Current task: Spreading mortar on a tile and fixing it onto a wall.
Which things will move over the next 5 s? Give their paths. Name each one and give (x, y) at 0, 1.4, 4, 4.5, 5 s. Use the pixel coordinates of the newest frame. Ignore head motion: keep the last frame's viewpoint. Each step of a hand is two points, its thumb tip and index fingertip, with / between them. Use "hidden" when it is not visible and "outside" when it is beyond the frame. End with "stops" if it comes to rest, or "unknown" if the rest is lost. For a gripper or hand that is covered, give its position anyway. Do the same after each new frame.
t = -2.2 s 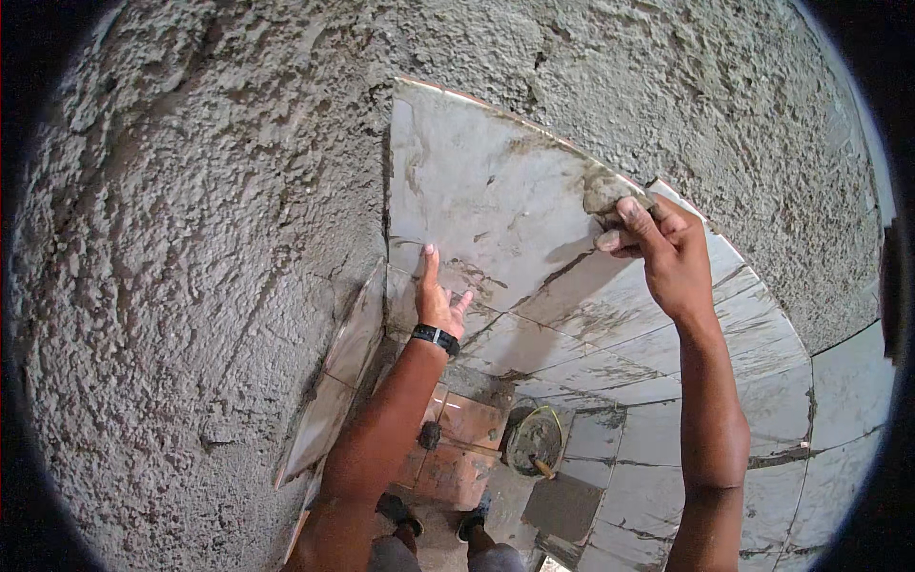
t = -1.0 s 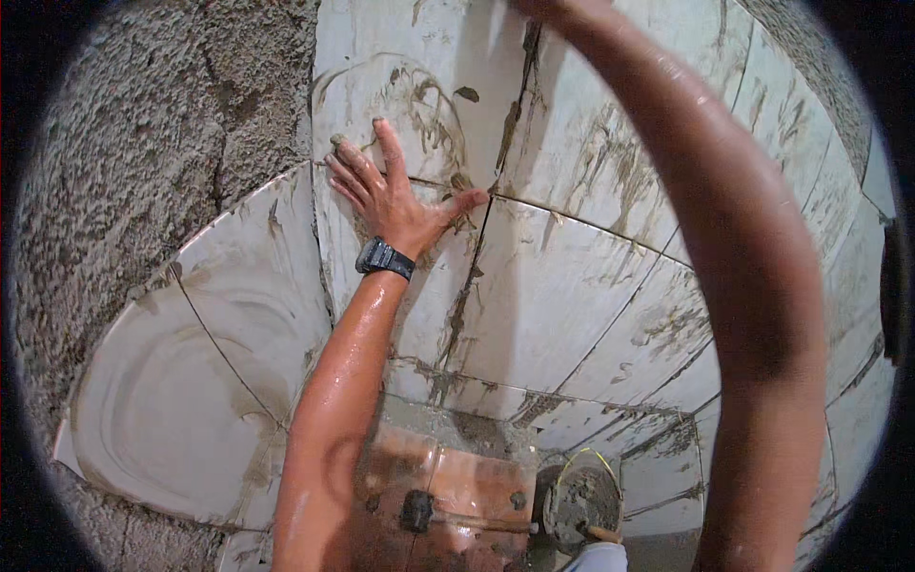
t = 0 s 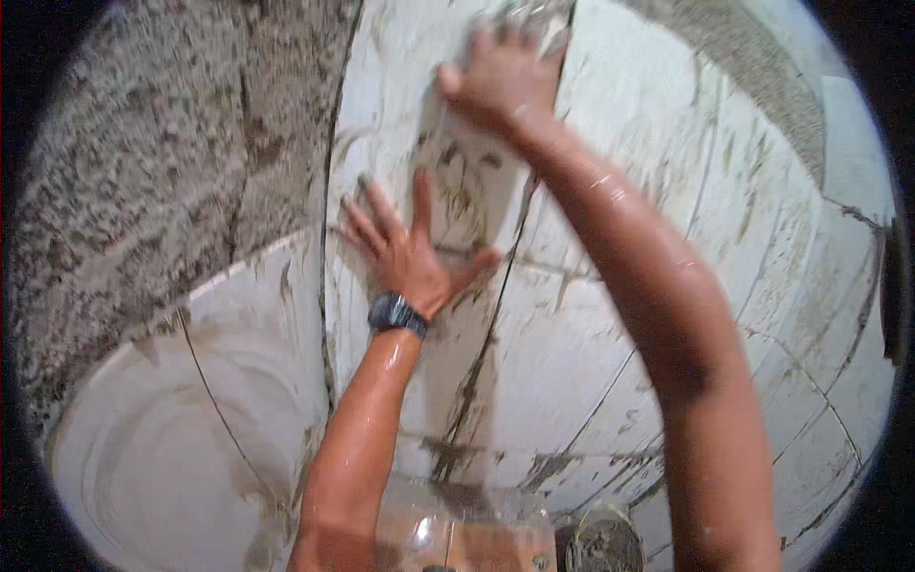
white marbled wall tile: (443, 114) (441, 118) hidden hidden (437, 151)
left hand: (497, 261)/(428, 174) (443, 243)/(411, 182) unknown

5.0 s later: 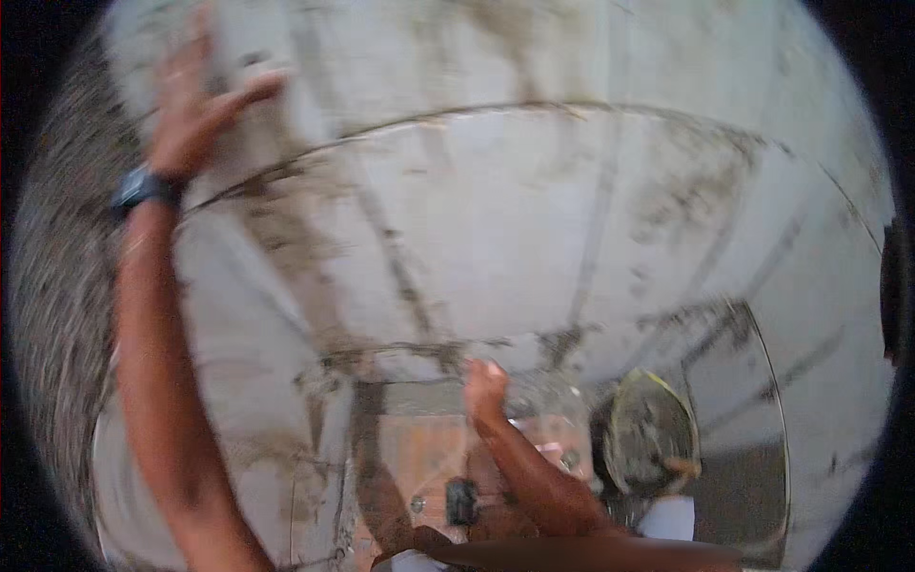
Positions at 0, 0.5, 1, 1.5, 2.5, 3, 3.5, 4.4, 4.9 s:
white marbled wall tile: (214, 79) (194, 77) (197, 76) (200, 63) (196, 75) (187, 51) (189, 29) (175, 45) (168, 50)
rubber mallet with wooden handle: (482, 500) (482, 500) (482, 500) (482, 500) (482, 500) (493, 491) (500, 452) hidden hidden
left hand: (243, 84)/(190, 27) (275, 31)/(184, 4) (284, 25)/outside (269, 50)/outside (266, 31)/outside (272, 52)/outside (270, 42)/(152, 31) (262, 22)/(123, 66) (256, 23)/(120, 79)
right hand: (456, 361)/(456, 377) (312, 227)/(330, 222) (243, 198)/(252, 196) (218, 210)/(227, 214) (510, 488)/(520, 471) (542, 502)/(551, 499) (554, 466)/(565, 450) unknown

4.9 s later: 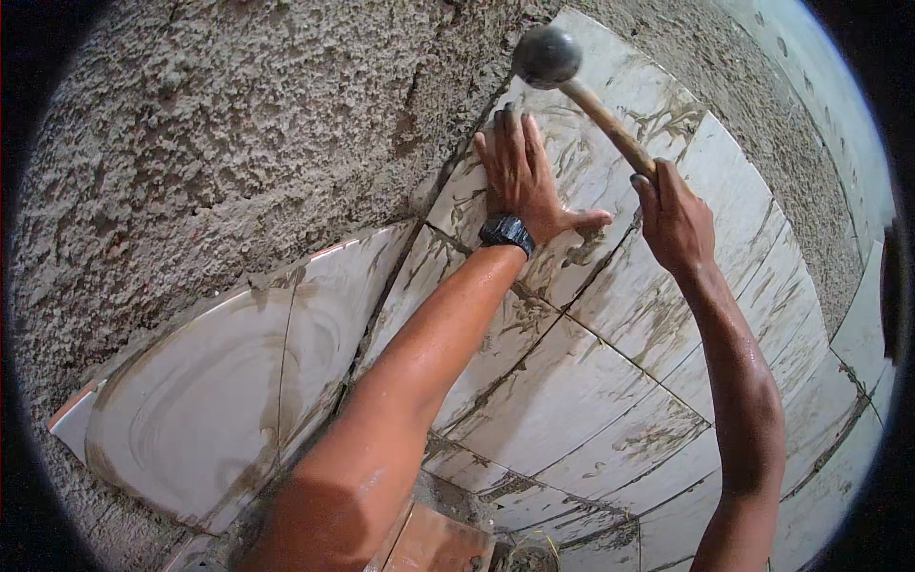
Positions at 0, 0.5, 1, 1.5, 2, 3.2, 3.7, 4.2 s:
rubber mallet with wooden handle: (580, 93) (589, 110) (574, 143) (605, 147) (650, 133) (640, 110) (623, 90) (580, 111)
left hand: (605, 224)/(524, 114) (538, 256)/(508, 149) (547, 256)/(507, 149) (563, 243)/(524, 142) (601, 230)/(577, 134) (611, 227)/(582, 129) (608, 229)/(569, 150) (610, 226)/(583, 173)
right hand: (635, 183)/(653, 181) (630, 194)/(650, 187) (621, 223)/(644, 217) (645, 229)/(664, 227) (674, 208)/(691, 210) (677, 182)/(694, 184) (663, 176)/(683, 179) (633, 182)/(658, 181)

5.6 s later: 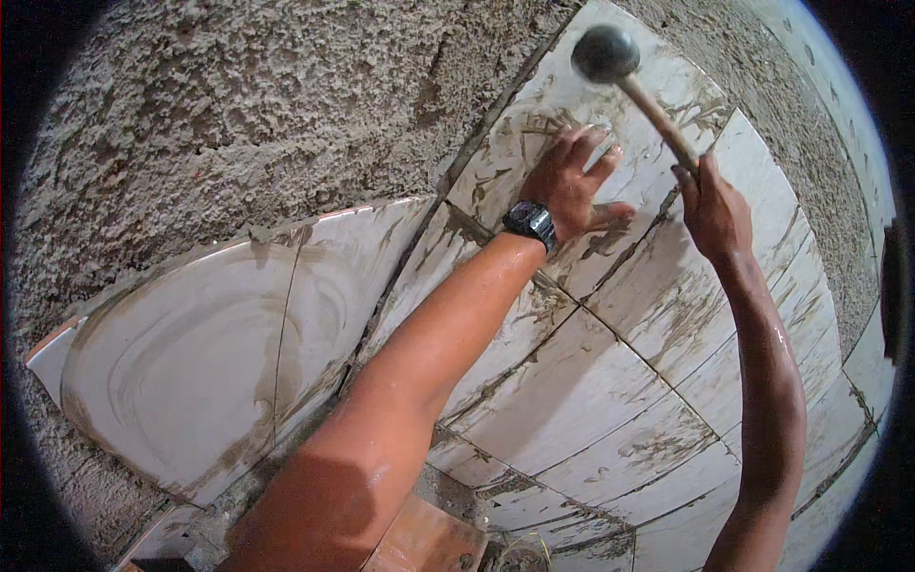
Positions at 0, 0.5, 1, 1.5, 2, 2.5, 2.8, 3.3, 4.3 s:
rubber mallet with wooden handle: (636, 93) (623, 122) (615, 119) (662, 97) (669, 104) (641, 99) (623, 108) (605, 93) (628, 96)
right hand: (678, 174)/(700, 175) (678, 193)/(693, 183) (662, 193)/(685, 195) (700, 177)/(721, 180) (704, 186)/(727, 189) (681, 189)/(703, 188) (670, 187)/(693, 182) (655, 168)/(679, 169) (672, 171)/(696, 172)

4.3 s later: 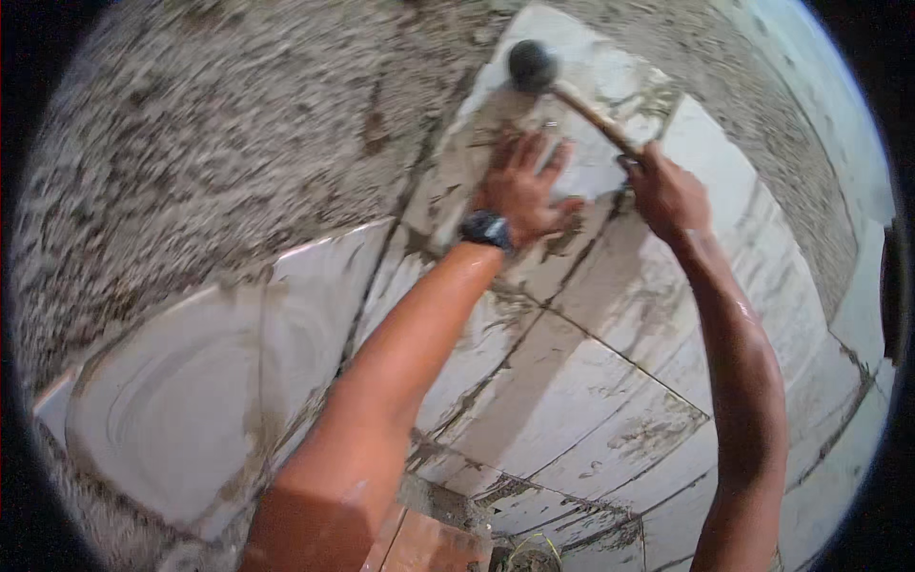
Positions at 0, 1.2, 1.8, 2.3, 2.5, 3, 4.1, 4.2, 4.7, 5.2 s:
rubber mallet with wooden handle: (568, 97) (604, 134) (601, 137) (624, 142) (631, 201) (619, 256) (589, 116) (586, 126) (601, 119) (611, 365)
left hand: (584, 205)/(564, 144) (577, 206)/(566, 142) (573, 205)/(565, 141) (554, 184)/(543, 143) (529, 167)/(528, 141) (524, 165)/(533, 138) (543, 169)/(548, 136) (542, 168)/(545, 136) (554, 180)/(541, 137) (552, 175)/(540, 131)
right hand: (619, 165)/(644, 163) (648, 203)/(671, 201) (638, 205)/(660, 206) (653, 219)/(676, 221) (651, 258)/(673, 259) (639, 300)/(664, 296) (635, 186)/(657, 183) (635, 194)/(655, 192) (634, 191)/(656, 194) (597, 447)/(600, 449)

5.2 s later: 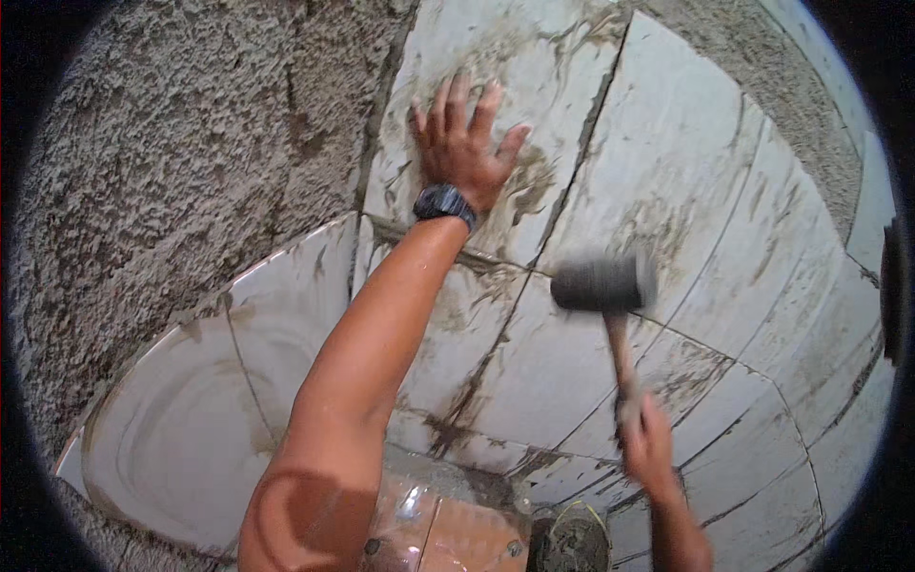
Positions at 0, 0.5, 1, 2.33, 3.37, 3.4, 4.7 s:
white marbled wall tile: (493, 114) (489, 138) (475, 131) hidden (488, 125) (486, 125) hidden
rubber mallet with wooden handle: (615, 325) (461, 549) (479, 548) stops
left hand: (520, 130)/(496, 87) (531, 167)/(486, 72) (520, 166)/(483, 73) unknown
right hand: (620, 412)/(624, 413) outside (479, 351)/(484, 334) (581, 312)/(591, 296) (581, 306)/(588, 297) (581, 306)/(587, 296) (622, 350)/(627, 336)

